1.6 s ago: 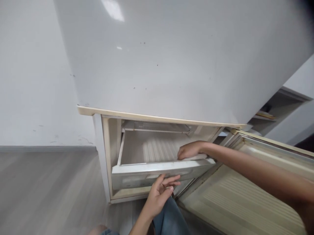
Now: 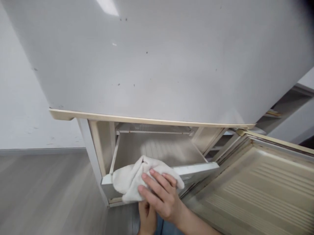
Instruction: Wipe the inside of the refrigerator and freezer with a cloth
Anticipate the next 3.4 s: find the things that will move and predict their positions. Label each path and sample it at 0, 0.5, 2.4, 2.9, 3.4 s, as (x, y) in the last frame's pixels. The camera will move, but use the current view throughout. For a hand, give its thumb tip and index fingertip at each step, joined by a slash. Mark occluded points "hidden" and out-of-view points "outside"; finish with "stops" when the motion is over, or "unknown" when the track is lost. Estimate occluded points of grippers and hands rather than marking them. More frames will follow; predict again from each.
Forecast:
white cloth: (142, 176) (201, 165) (137, 155) (183, 152) (124, 151)
clear plastic freezer drawer: (162, 166) (151, 168) (156, 148) stops
left hand: (158, 196)/(163, 199) (153, 180)/(162, 191) (107, 189)/(99, 178) (148, 177)/(146, 174) (143, 170)/(145, 168)
right hand: (149, 194)/(140, 188) (196, 175)/(203, 169) (140, 162)/(135, 156) (177, 158)/(184, 150) (129, 159)/(121, 153)

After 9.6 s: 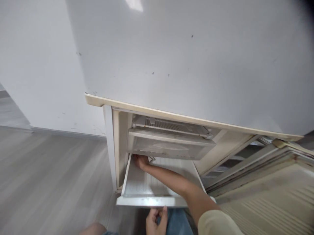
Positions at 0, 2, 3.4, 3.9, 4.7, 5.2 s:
white cloth: hidden (163, 159) hidden (145, 192) (209, 176) (135, 182)
clear plastic freezer drawer: (162, 189) (164, 187) (162, 189) (159, 192) (162, 185) (162, 177)
left hand: (164, 206)/(165, 213) (164, 205)/(165, 212) (165, 207)/(166, 208) (167, 208)/(168, 215) (167, 197)/(165, 209) unknown

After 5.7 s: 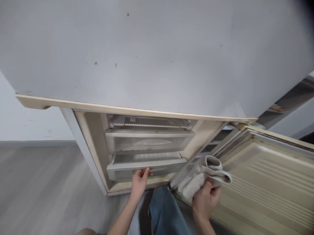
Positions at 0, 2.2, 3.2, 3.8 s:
white cloth: (206, 174) (116, 163) (174, 160) (172, 164)
clear plastic freezer drawer: (146, 168) (145, 160) stops
left hand: (150, 168)/(151, 170) (151, 210)/(150, 206) (148, 196)/(146, 193) (145, 174)/(142, 171)
right hand: (206, 181)/(206, 175) (114, 173)/(109, 168) (170, 165)/(175, 157) (169, 170)/(175, 163)

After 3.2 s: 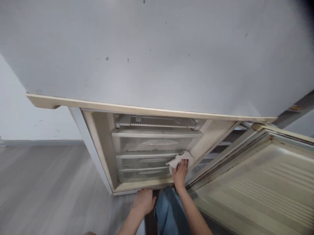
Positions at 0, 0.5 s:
left hand: (154, 197)/(152, 194) (150, 174)/(147, 171)

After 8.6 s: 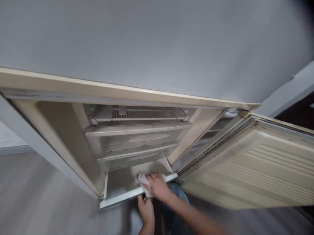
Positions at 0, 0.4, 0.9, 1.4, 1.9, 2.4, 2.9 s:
white cloth: (145, 182) (177, 182) (165, 173) (160, 164) (132, 175) (139, 174) (111, 184)
clear plastic freezer drawer: (136, 185) (137, 184) (136, 175) (135, 171) stops
left hand: (146, 188)/(146, 188) (151, 188)/(148, 187) (147, 174)/(144, 172) (161, 192)/(161, 195) (164, 199)/(170, 201) (166, 200)/(169, 204) (166, 203)/(169, 205)
right hand: (144, 184)/(146, 179) (180, 180)/(181, 176) (167, 172)/(168, 168) (155, 165)/(153, 160) (130, 182)/(128, 174) (136, 181)/(137, 172) (114, 191)/(107, 185)

